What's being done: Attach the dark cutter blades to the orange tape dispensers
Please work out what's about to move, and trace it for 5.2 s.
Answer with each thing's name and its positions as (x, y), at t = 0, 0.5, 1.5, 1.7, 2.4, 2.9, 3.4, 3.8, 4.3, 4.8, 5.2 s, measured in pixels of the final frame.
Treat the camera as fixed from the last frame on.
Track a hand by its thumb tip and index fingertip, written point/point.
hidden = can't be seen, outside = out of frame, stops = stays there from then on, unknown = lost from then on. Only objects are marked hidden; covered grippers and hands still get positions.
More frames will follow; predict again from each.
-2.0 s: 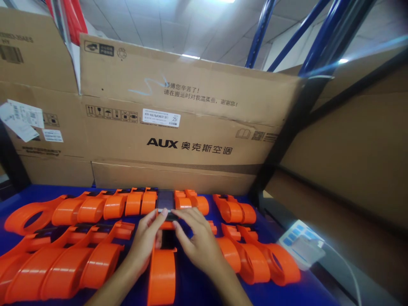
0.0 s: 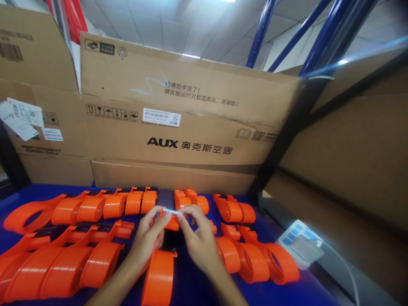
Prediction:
orange tape dispenser: (159, 272) (145, 258) (159, 232) (164, 223) (219, 206) (214, 209) stops
orange tape dispenser: (230, 210) (230, 210) (230, 210) (230, 210) (229, 210) (228, 210) (230, 208) (233, 193) (175, 214) (158, 248) (163, 260)
dark cutter blade: (170, 212) (198, 199) hidden hidden hidden hidden hidden hidden hidden hidden hidden
dark cutter blade: (223, 196) (223, 196) (223, 196) (223, 196) hidden hidden hidden (225, 176) (155, 184) (166, 196) (170, 206)
small blue plastic clip: hidden hidden hidden hidden hidden hidden hidden hidden hidden (173, 207) (177, 216)
left hand: (169, 212)/(167, 216) (146, 198)/(154, 214) (127, 198)/(137, 196) (132, 198)/(140, 194) (152, 204)/(154, 203) (154, 206)/(155, 205) (157, 207)/(159, 207) (159, 208)/(163, 207) (156, 205)/(157, 197) (158, 209)/(156, 206) (165, 209)/(165, 202)
right hand: (179, 213)/(177, 214) (203, 201)/(200, 203) (165, 265)/(168, 217) (173, 240)/(174, 209) (225, 200)/(229, 195) (235, 209)/(232, 199) (232, 208)/(234, 201) (232, 198)/(240, 198) (183, 233)/(193, 227) (180, 213)/(178, 209) (175, 219)/(172, 227)

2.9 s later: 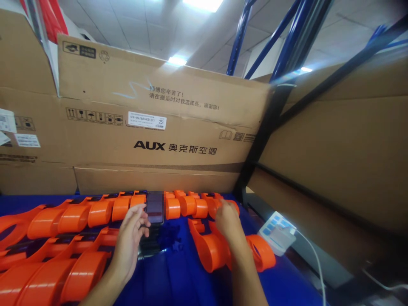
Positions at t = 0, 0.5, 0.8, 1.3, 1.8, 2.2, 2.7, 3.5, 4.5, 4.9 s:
orange tape dispenser: (214, 207) (216, 205) (218, 191) (161, 215) (145, 250) (151, 262) (155, 264) hidden (145, 269) (156, 270)
dark cutter blade: hidden hidden (209, 175) (141, 187) (153, 198) (157, 208) (158, 208) hidden (155, 209) (159, 212)
small blue plastic clip: hidden hidden hidden hidden (160, 208) (164, 217) (166, 218) hidden (164, 219) (168, 222)
left hand: (141, 209)/(143, 208) (144, 210)/(147, 209) (146, 210)/(151, 210) (143, 208)/(145, 199) (146, 212)/(144, 209) (153, 211)/(153, 204) (155, 214)/(154, 207) unknown
right hand: (221, 206)/(218, 197) (218, 205)/(220, 198) (217, 195)/(224, 194) (169, 233)/(179, 226) (167, 214)/(165, 211) (163, 220)/(160, 228) (166, 222)/(163, 231) (170, 227)/(163, 222) (171, 226)/(166, 217) (168, 223)/(165, 219)

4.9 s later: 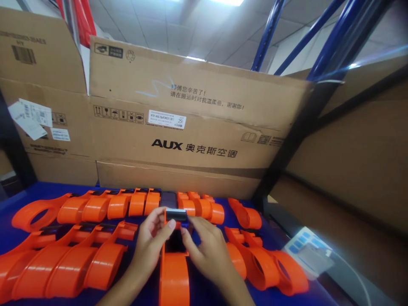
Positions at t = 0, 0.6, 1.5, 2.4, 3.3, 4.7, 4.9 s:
orange tape dispenser: (174, 275) (167, 274) (167, 276) (164, 273) (167, 276) (167, 274) (162, 273)
small blue plastic clip: (184, 225) (180, 226) (180, 228) (176, 222) (180, 227) hidden hidden
left hand: (174, 218)/(172, 211) (176, 219)/(174, 217) (176, 218)/(173, 215) (172, 216)/(171, 217) (177, 219)/(174, 217) (174, 216)/(173, 217) (165, 210)/(166, 217)
right hand: (184, 226)/(181, 221) (183, 230)/(180, 214) (183, 230)/(175, 218) (183, 230)/(176, 211) (183, 229)/(178, 221) (181, 227)/(176, 216) (186, 223)/(181, 215)

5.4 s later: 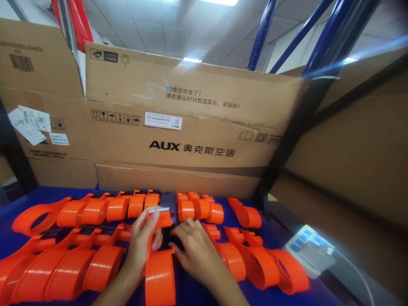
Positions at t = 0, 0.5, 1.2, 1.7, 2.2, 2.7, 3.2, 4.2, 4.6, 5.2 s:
orange tape dispenser: (160, 272) (165, 279) (164, 278) (149, 262) (161, 246) (171, 233) (231, 202) (231, 212) stops
dark cutter blade: (159, 210) (172, 219) (179, 218) (182, 237) (183, 242) (183, 246) (183, 251) stops
left hand: (158, 210)/(160, 215) (172, 218)/(173, 219) (172, 218)/(171, 219) (149, 200)/(157, 216) unknown
right hand: (173, 241)/(170, 237) (183, 221)/(179, 219) (185, 218)/(184, 219) (191, 231)/(190, 237) (182, 233)/(178, 232) (176, 245)/(177, 212) (227, 196)/(238, 194) unknown

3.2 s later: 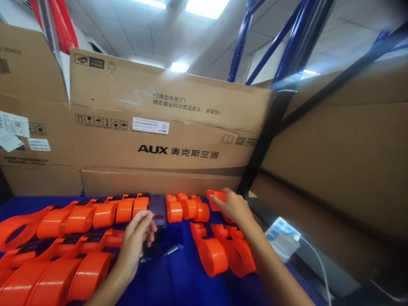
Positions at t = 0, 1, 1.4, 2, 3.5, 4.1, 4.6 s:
orange tape dispenser: (217, 201) (216, 210) stops
orange tape dispenser: (262, 256) (262, 256) (262, 256) (263, 256) (145, 256) (162, 255) (155, 259)
dark cutter blade: hidden hidden hidden hidden (152, 207) (163, 207) (161, 210)

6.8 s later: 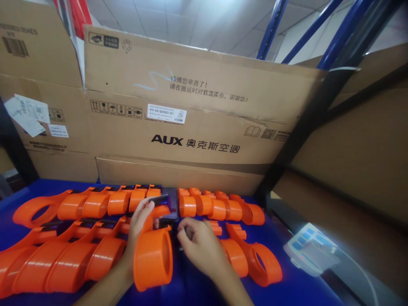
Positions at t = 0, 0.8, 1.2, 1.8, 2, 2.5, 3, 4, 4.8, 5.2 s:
orange tape dispenser: (152, 252) (168, 266) (169, 267) (167, 265) (163, 262) (167, 263) (167, 265) (165, 270) stops
dark cutter blade: (159, 200) (171, 210) (172, 214) (168, 210) (165, 206) (167, 208) (168, 211) stops
small blue plastic clip: (170, 204) (180, 218) (182, 220) (179, 218) (173, 211) (176, 213) (177, 215) (185, 220) hidden hidden
left hand: (154, 209)/(153, 207) (176, 214)/(173, 210) (178, 217)/(174, 212) (174, 213)/(171, 209) (169, 208)/(169, 205) (172, 210)/(171, 208) (174, 212)/(173, 208) (171, 212)/(174, 212) (169, 210)/(169, 215) (171, 211)/(172, 211)
right hand: (182, 230)/(178, 237) (180, 221)/(180, 204) (181, 224)/(177, 214) (179, 222)/(176, 207) (180, 224)/(176, 201) (183, 225)/(177, 203) (183, 226)/(175, 209) (186, 219)/(178, 218) (195, 225)/(187, 224) (190, 217)/(183, 214)

